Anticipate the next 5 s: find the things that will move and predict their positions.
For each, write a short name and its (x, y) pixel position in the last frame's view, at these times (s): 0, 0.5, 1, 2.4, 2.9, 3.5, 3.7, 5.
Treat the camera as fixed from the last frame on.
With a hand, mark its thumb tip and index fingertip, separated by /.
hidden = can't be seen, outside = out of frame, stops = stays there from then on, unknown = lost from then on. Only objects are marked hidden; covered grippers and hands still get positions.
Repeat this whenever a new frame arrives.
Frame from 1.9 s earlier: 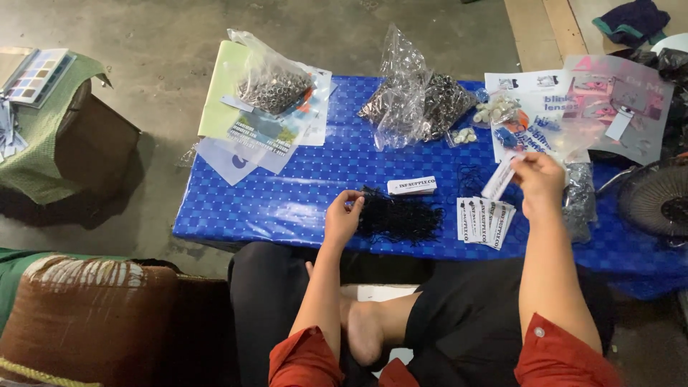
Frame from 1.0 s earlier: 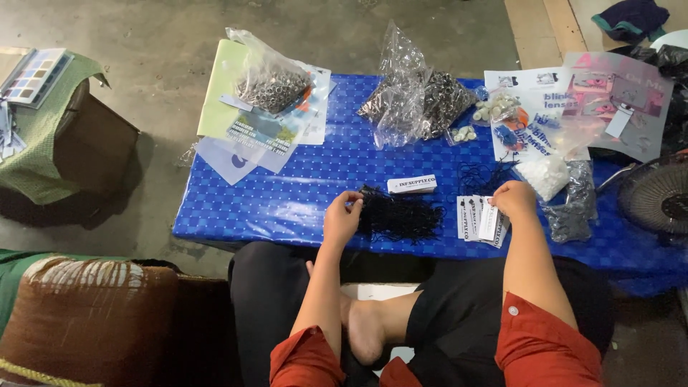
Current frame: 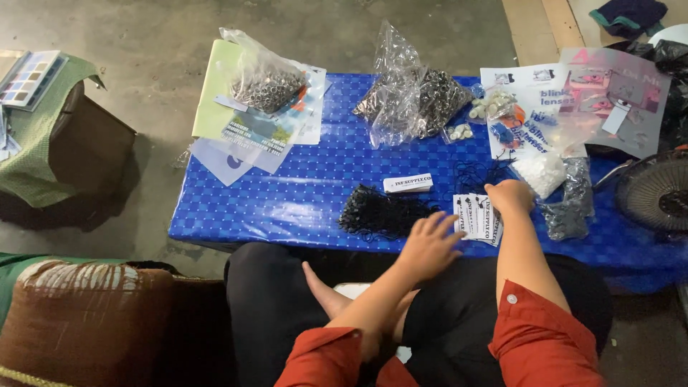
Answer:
left hand: (460, 253)/(464, 233) (483, 263)/(482, 231) (484, 259)/(482, 229) (353, 232)/(354, 226) (351, 230)/(354, 224) (352, 230)/(354, 225) (352, 231)/(354, 225) (375, 230)/(372, 224)
right hand: (489, 185)/(493, 191) (488, 184)/(490, 188) (495, 176)/(494, 180) (374, 231)/(363, 230) (371, 230)/(368, 233) (366, 236)/(366, 235) (370, 233)/(368, 235) (369, 227)/(369, 222)

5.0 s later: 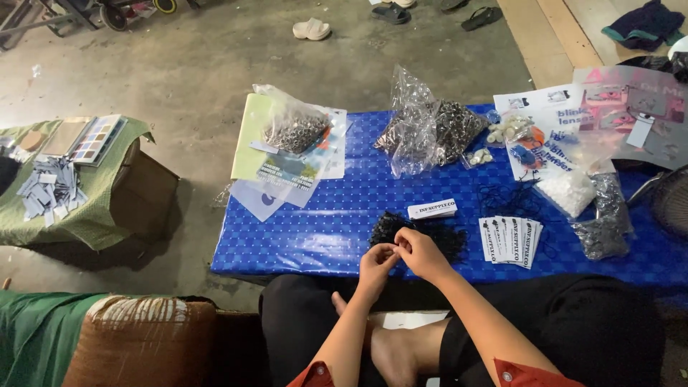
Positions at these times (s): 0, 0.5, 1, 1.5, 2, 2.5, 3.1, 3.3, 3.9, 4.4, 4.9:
white printed hang tag: (432, 209) (432, 209) (432, 209) (432, 209) (428, 210) (406, 222) (390, 239) (390, 241) (393, 242) (394, 243) (410, 236)
thin black tag string: (394, 247) (359, 234) (385, 236) (387, 246) (386, 247) (379, 244) (369, 238) (370, 239) (376, 242) (379, 244) (365, 234)
left hand: (403, 253)/(399, 246) (355, 234)/(350, 236) (385, 247)/(384, 236) (387, 248)/(389, 248) (386, 250)/(387, 250) (379, 245)/(380, 247) (369, 239)/(369, 240) (370, 240)/(369, 242) (378, 241)/(375, 240) (377, 239)/(372, 241) (326, 230)/(327, 236)
right hand: (397, 250)/(396, 245) (409, 234)/(408, 234) (407, 235)/(398, 234) (441, 215)/(439, 203) (443, 215)/(439, 201) (409, 230)/(409, 221) (394, 244)/(383, 235) (394, 246)/(382, 238) (398, 245)/(390, 243) (396, 240)/(391, 246) (411, 235)/(399, 235)

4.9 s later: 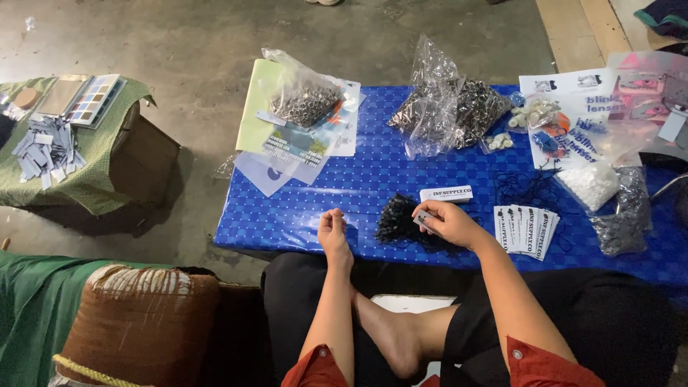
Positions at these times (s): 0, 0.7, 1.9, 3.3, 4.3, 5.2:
white printed hang tag: (425, 220) (429, 227) (549, 220) (543, 229) stops
thin black tag string: (376, 216) (377, 216) (539, 191) (537, 195) (539, 197) hidden
left hand: (336, 209)/(337, 216) (339, 212)/(339, 217) (349, 219)/(357, 216) (349, 218)/(358, 219) (351, 221)/(359, 220) (379, 229)/(384, 222)
right hand: (425, 220)/(413, 219) (420, 218)/(418, 223) (542, 207)/(547, 203) (542, 211)/(551, 219) (560, 241)/(555, 246) (467, 199)/(461, 186)

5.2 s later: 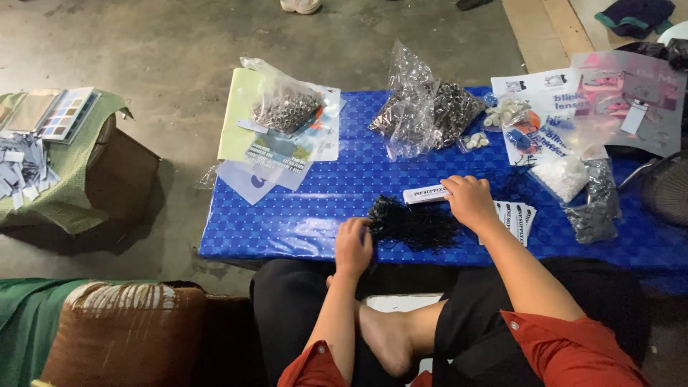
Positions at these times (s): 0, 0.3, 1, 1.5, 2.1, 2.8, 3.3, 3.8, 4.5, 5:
white printed hang tag: (427, 193) (411, 199) (358, 224) (395, 233) (388, 229) (395, 237) (387, 235) (396, 237) (404, 239) (406, 240)
thin black tag string: hidden hidden hidden (400, 217) (415, 197) (435, 187) (431, 187) (407, 221) stops
left hand: (366, 230)/(370, 223) (394, 228)/(388, 213) (352, 221)/(338, 208) (398, 235)/(398, 221) (388, 229)/(394, 222) (401, 233)/(404, 231) (396, 231)/(393, 232) (399, 233)/(398, 233) (406, 238)/(392, 220) (406, 238)/(396, 221)
right hand: (449, 196)/(443, 184) (429, 202)/(423, 190) (397, 234)/(394, 233) (401, 215)/(399, 216) (420, 193)/(416, 190) (440, 180)/(438, 178) (439, 192)/(432, 183) (409, 222)/(406, 227) (411, 220)/(415, 232) (410, 219)/(416, 232)

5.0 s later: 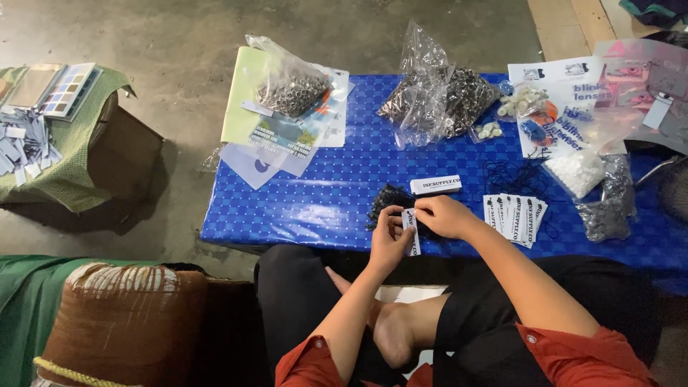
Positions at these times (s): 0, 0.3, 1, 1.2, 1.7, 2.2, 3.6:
white printed hang tag: (412, 231) (413, 232) (413, 234) (413, 235) (405, 226) (397, 222) (407, 235)
thin black tag string: (413, 211) (414, 210) (413, 212) (412, 213) (408, 212) (419, 198) (402, 215)
left hand: (411, 229)/(402, 211) (413, 230)/(405, 213) (413, 232)/(408, 214) (414, 232)/(410, 215) (407, 230)/(399, 208) (396, 228)/(400, 214) (400, 215)/(407, 217)
right hand: (417, 209)/(422, 223) (417, 206)/(428, 220) (418, 211)/(431, 220) (417, 214)/(416, 217) (410, 215)/(407, 212) (427, 190)/(427, 187) (403, 215)/(403, 220)

